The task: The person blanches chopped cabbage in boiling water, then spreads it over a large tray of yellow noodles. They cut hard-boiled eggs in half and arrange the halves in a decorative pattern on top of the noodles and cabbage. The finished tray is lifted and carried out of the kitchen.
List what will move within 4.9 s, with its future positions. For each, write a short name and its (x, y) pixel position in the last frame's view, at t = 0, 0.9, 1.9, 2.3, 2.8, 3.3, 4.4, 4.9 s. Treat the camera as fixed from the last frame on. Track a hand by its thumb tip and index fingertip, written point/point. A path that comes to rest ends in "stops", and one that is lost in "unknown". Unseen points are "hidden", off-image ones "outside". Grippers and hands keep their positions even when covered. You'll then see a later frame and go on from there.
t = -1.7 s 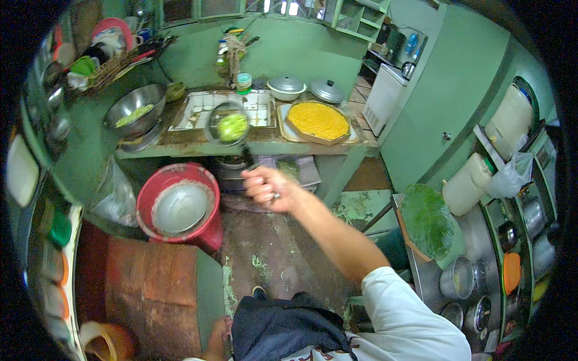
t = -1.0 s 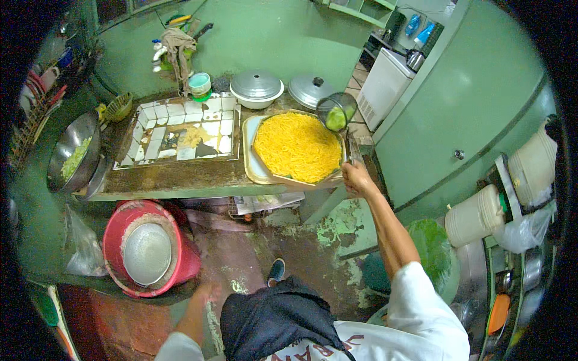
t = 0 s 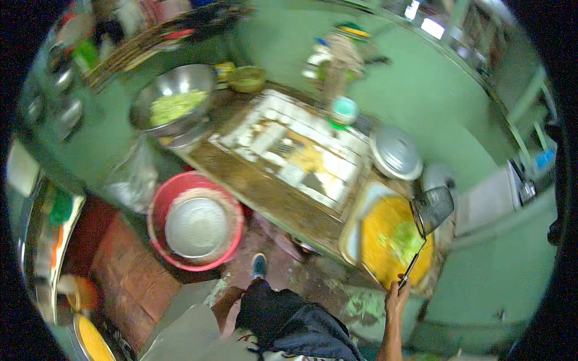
mesh strainer with black handle: (432, 212) (148, 114) stops
metal lid with black knob: (437, 178) (437, 178) (437, 178) (437, 178) (442, 149) (446, 155) stops
small metal knife: hidden hidden hidden hidden (438, 185) (436, 183) (403, 259) (416, 231)
left hand: (244, 294)/(243, 294) (236, 250)/(237, 252) (308, 232)/(307, 239) (334, 229)/(331, 235) (345, 216)/(343, 220) (330, 217)/(327, 221) (299, 265)/(298, 268) (251, 259)/(257, 266)
right hand: (395, 278)/(403, 269) (176, 122)/(180, 118) (443, 211)/(439, 214) (439, 211)/(434, 213) (460, 150)/(457, 149) (435, 191)/(437, 190) (402, 276)/(408, 270) (421, 239)/(420, 236)

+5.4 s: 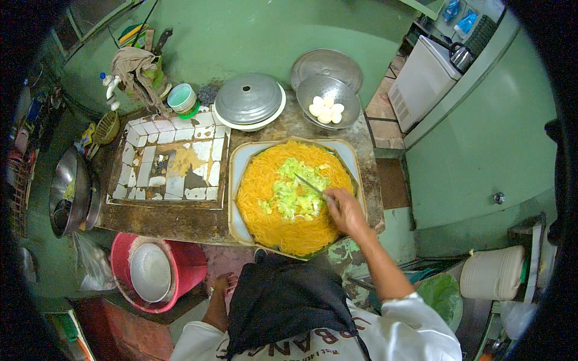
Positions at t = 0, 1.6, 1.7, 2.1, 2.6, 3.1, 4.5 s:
small metal knife: (312, 187) (344, 203) (346, 200) (352, 212) (316, 245) (318, 241) (316, 185)
left hand: (231, 272)/(235, 272) (232, 272)/(234, 275) (233, 273)/(235, 275) (229, 283)/(236, 286) (217, 263)/(226, 267) (209, 266)/(215, 269) (217, 267)/(221, 272)
right hand: (330, 201)/(328, 193) (352, 215)/(352, 209) (352, 213)/(352, 206) (357, 221)/(353, 214) (328, 255)/(324, 245) (340, 257)/(341, 247) (334, 196)/(334, 187)

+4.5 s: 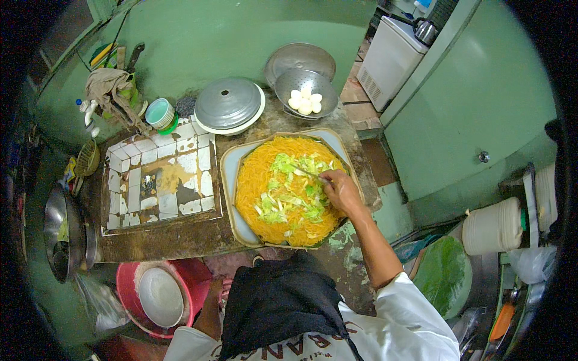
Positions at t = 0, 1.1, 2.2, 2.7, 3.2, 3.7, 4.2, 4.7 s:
small metal knife: (311, 175) (301, 166) (325, 183) (332, 206) (344, 201) (327, 192) (277, 192) (293, 186)
right hand: (329, 182)/(327, 174) (319, 181)/(317, 172) (340, 199)/(339, 190) (344, 221)/(343, 211) (356, 223)/(357, 214) (339, 210)/(339, 200) (292, 206)/(291, 195) (305, 200)/(302, 189)

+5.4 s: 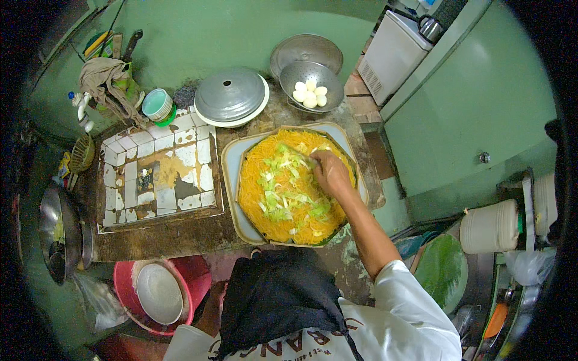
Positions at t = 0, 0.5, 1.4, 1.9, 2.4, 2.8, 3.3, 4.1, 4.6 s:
small metal knife: (301, 155) (301, 214) (277, 203) (340, 194) (326, 198) (347, 195) (327, 222) (330, 224) (321, 198)
left hand: (225, 277)/(229, 279) (222, 270)/(224, 273) (217, 270)/(224, 272) (221, 270)/(229, 270) (220, 264)/(226, 266) (225, 267)/(230, 272) (222, 268)/(223, 272) (216, 265)/(220, 268) (211, 267)/(217, 269)
right hand: (319, 166)/(317, 157) (333, 222)/(323, 213) (296, 223)/(292, 210) (350, 203)/(350, 192) (345, 215)/(345, 205) (356, 214)/(357, 203) (344, 238)/(342, 227) (342, 246)/(343, 237) (334, 216)/(337, 209)

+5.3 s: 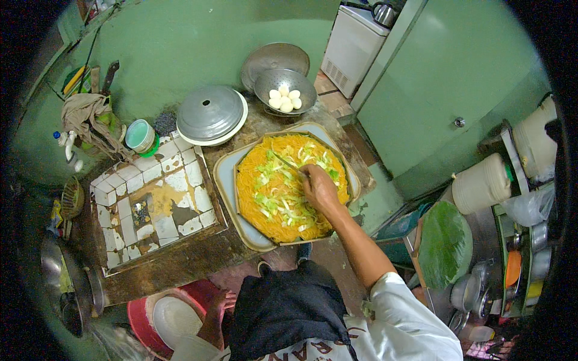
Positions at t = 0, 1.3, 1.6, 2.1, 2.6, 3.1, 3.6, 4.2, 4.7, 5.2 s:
small metal knife: (288, 164) (362, 182) (365, 163) (299, 187) (280, 197) (275, 210) (319, 236) (326, 233) (324, 236) (314, 230)
peeled hard-boiled egg: hidden (274, 95) (291, 83) (282, 164) (265, 185) (266, 210) (304, 230) (308, 231) (307, 227) (298, 232)
left hand: (225, 292)/(231, 293) (278, 97)/(270, 92) (290, 84)/(291, 83) (291, 170)/(282, 150) (272, 187)/(266, 170) (266, 207)/(262, 193) (304, 227)/(301, 216) (309, 228)/(308, 221) (308, 223)/(308, 216) (299, 227)/(299, 221)
right hand: (309, 180)/(307, 172) (377, 196)/(374, 193) (371, 179)/(367, 180) (310, 205)/(308, 203) (286, 216)/(289, 212) (289, 227)/(288, 221) (335, 253)/(331, 243) (341, 244)/(334, 238) (336, 246)/(331, 240) (326, 246)/(322, 242)

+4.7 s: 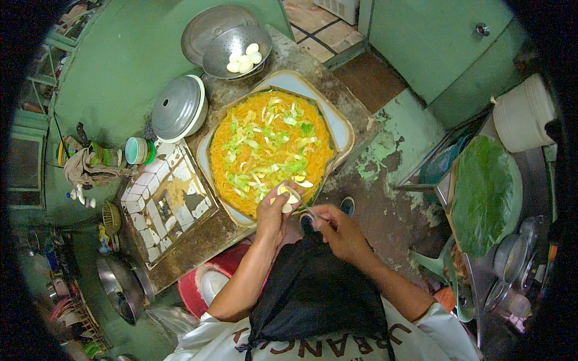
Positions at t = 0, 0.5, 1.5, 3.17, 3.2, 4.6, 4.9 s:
small metal knife: (303, 208) (295, 200) (277, 223) (265, 222) (275, 218) (334, 160) (324, 144)
peeled hard-boiled egg: (288, 198) (279, 205) (261, 214) (251, 207) (260, 205) (318, 171) (320, 166)
left hand: (286, 193)/(289, 183) (277, 200)/(281, 190) (260, 208)/(266, 202) (249, 201)/(256, 192) (258, 200)/(266, 191) (310, 161)/(314, 153) (311, 154)/(314, 148)
right hand: (318, 219)/(315, 211) (311, 218)/(309, 212) (285, 238)/(284, 229) (274, 232)/(274, 220) (284, 229)/(283, 218) (350, 163)/(343, 156) (345, 143)/(341, 147)

